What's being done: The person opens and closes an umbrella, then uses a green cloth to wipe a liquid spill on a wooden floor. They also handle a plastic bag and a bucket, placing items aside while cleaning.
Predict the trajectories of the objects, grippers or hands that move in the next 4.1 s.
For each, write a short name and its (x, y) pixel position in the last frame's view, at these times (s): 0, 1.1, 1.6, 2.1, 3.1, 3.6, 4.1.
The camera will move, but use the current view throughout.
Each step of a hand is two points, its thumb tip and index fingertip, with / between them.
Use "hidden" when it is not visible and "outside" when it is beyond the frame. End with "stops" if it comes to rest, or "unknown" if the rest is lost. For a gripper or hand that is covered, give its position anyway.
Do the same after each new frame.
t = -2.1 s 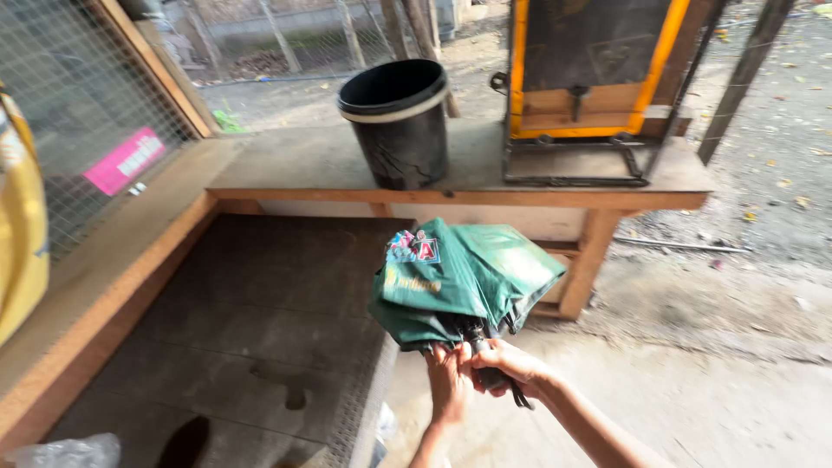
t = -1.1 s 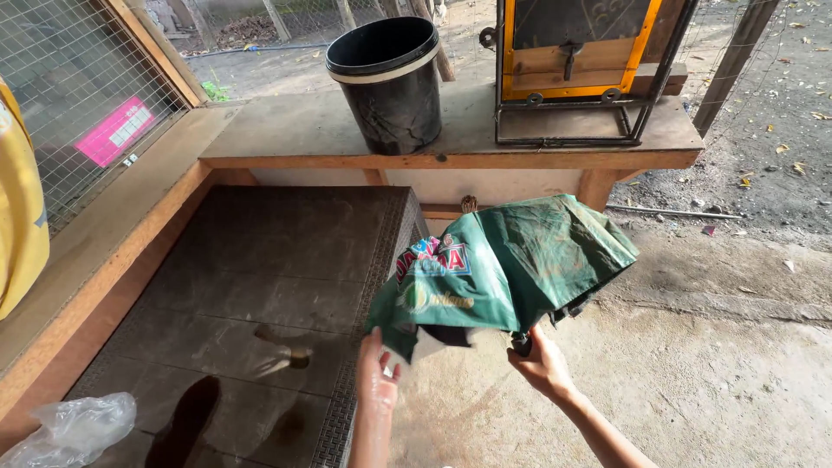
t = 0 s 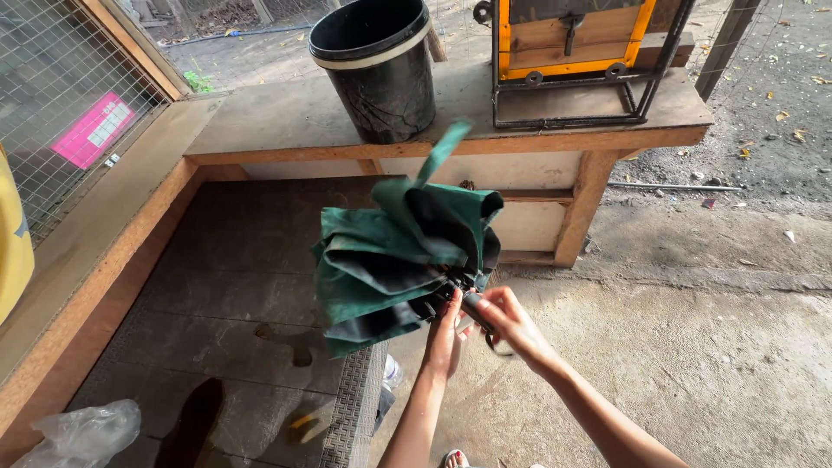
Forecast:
green folding umbrella: (410, 260) (422, 256) (549, 303) (616, 338) (736, 396) outside outside
left hand: (453, 296)/(469, 292) (466, 305)/(476, 298) (527, 342)/(532, 349) (596, 406)/(595, 411) (829, 320)/(793, 273) outside outside
right hand: (480, 298)/(479, 298) (500, 301)/(477, 320) (562, 335)/(554, 346) (637, 405)/(632, 424) outside outside outside

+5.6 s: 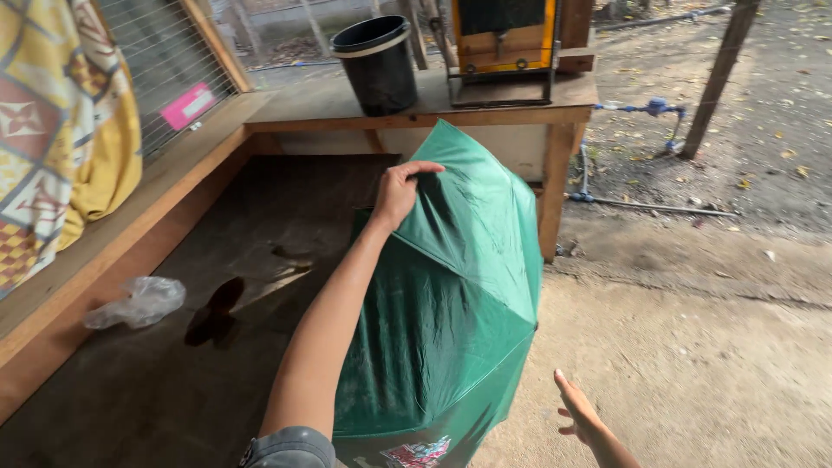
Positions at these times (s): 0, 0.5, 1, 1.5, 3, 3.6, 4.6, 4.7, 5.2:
green folding umbrella: (449, 306) (414, 271) (361, 237) (402, 256) (438, 332) (463, 282) stops
left hand: (413, 183)/(436, 172) (341, 203)/(357, 186) (330, 174)/(350, 159) (423, 216)/(437, 211) (371, 319)/(377, 310) (371, 195)/(375, 192) (301, 58)/(296, 48) stops
right hand: (553, 366)/(560, 376) (504, 275)/(507, 278) (439, 189)/(437, 184) (454, 199)/(437, 176) (420, 305)/(419, 296) (417, 173)/(415, 171) (338, 46)/(348, 50) (337, 61)/(342, 56) (337, 52)/(345, 53)

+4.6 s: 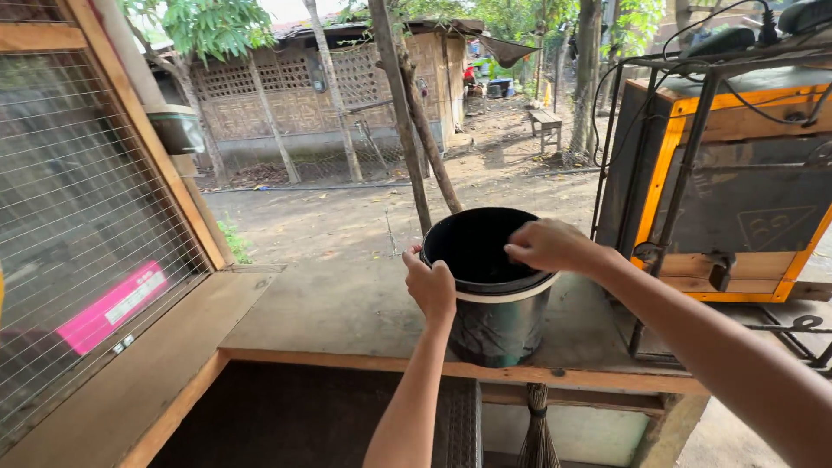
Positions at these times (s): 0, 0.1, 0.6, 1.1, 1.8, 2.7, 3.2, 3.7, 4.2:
olive green cloth: hidden hidden (466, 252) (467, 214) (472, 242) (489, 233) (462, 231) (512, 206) (521, 200)
left hand: (435, 267)/(418, 246) (437, 268)/(419, 246) (436, 267)/(413, 247) (469, 262)/(464, 234) (463, 213)/(454, 208) (468, 210)/(452, 217) (469, 216)/(478, 220) (509, 221)/(514, 221) (531, 227)/(525, 211)
right hand: (509, 256)/(516, 259) (492, 274)/(487, 259) (477, 253)/(477, 249) (485, 188)/(483, 180) (489, 221)/(474, 224) (498, 209)/(490, 213) (460, 228)/(459, 226) (458, 248)/(457, 241) (461, 255)/(461, 247)

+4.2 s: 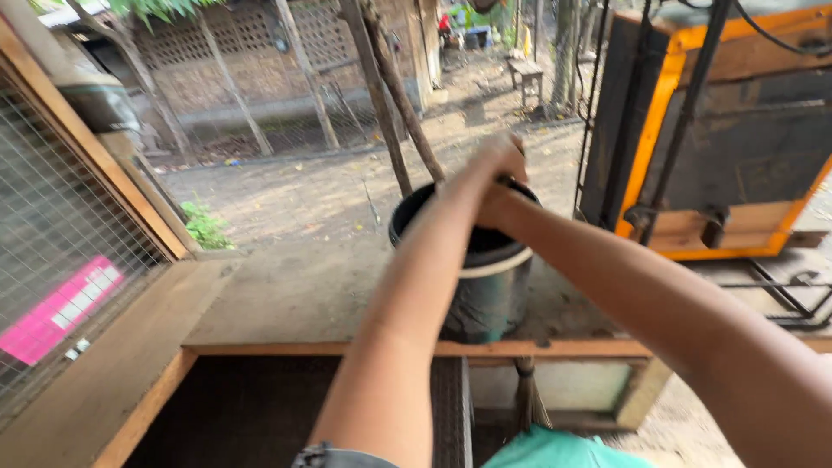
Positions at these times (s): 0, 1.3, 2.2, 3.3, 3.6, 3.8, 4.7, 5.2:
green folding umbrella: (559, 451) (559, 451) outside hidden hidden hidden hidden hidden
olive green cloth: (516, 147) outside outside outside hidden hidden hidden hidden
left hand: (529, 176)/(521, 159) outside outside unknown
right hand: (453, 213)/(452, 204) outside outside outside unknown

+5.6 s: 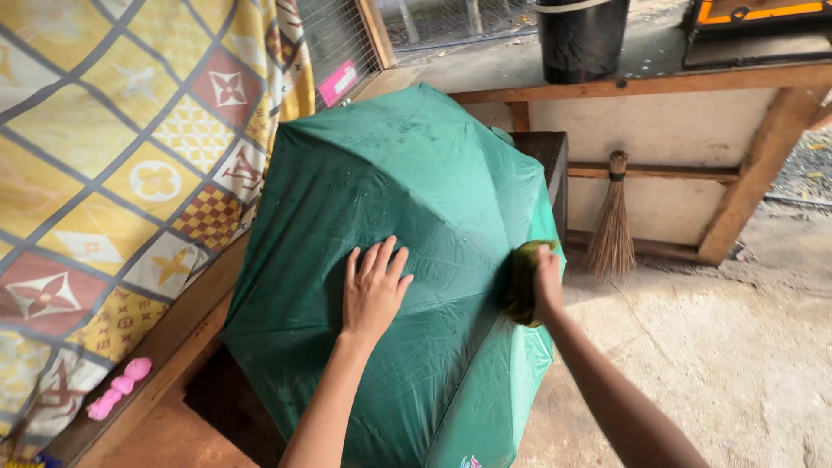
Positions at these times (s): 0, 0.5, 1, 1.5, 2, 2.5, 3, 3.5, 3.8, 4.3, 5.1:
green folding umbrella: (397, 279) (406, 269) (443, 279) (535, 293) (724, 285) outside outside outside outside outside (764, 218)
olive green cloth: (525, 282) (514, 305) (550, 316) (651, 326) outside outside outside outside (784, 434) (679, 388) (682, 395)
left hand: (410, 277)/(402, 250) (471, 268)/(472, 262) (343, 247)/(310, 226) (536, 169)/(529, 171) (765, 86)/(744, 95) outside outside outside (766, 444)/(779, 463) (671, 391)/(682, 412) (663, 370)/(662, 383)
right hand: (543, 243)/(541, 245) (512, 284)/(518, 275) (541, 282)/(543, 276) (648, 288)/(654, 288) outside outside (761, 446)/(753, 459) (827, 422)/(818, 437) (813, 385)/(799, 401) (685, 340)/(679, 355) (689, 317)/(663, 326)

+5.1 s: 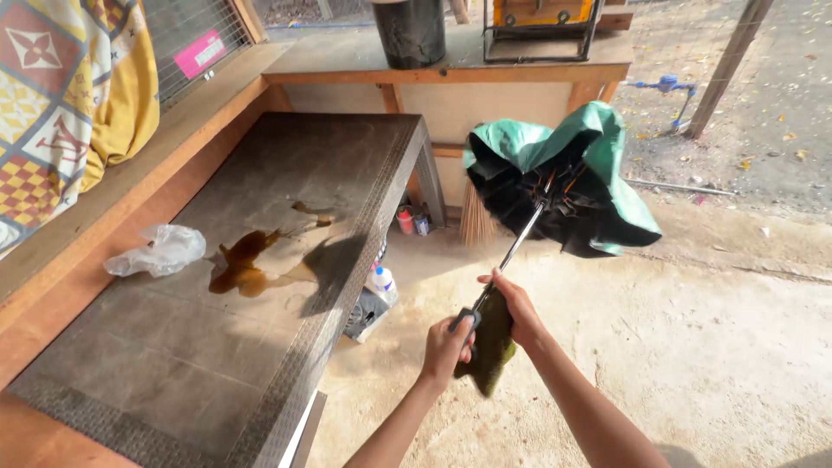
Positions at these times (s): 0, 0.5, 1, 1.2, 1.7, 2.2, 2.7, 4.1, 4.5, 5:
green folding umbrella: (559, 182) (497, 157) (377, 141) (376, 135) (339, 124) (322, 106) (305, 109) (311, 120) stops
olive green cloth: (489, 343) (430, 318) (423, 240) (415, 196) (352, 124) (350, 134) (352, 130) (254, 176) stops
clear plastic bag: (160, 251) (160, 251) (160, 251) (160, 251) (160, 251) (160, 251) (160, 251) (217, 205) (233, 174) (331, 106)
left hand: (469, 321)/(471, 334) (407, 349)/(397, 342) (344, 295)/(340, 293) (329, 279)/(326, 279) (327, 266)/(324, 268) (322, 218)/(319, 220) (353, 164)/(357, 174) (204, 211)/(201, 212) (215, 167)/(228, 168) (334, 104)/(308, 72)
right hand: (498, 274)/(482, 283) (424, 266)/(425, 270) (411, 204)/(414, 208) (401, 169)/(405, 175) (330, 100)/(332, 108) (338, 109)/(340, 116) (343, 102)/(344, 111) (218, 186)/(223, 176) (221, 155)/(219, 152) (326, 101)/(328, 101)

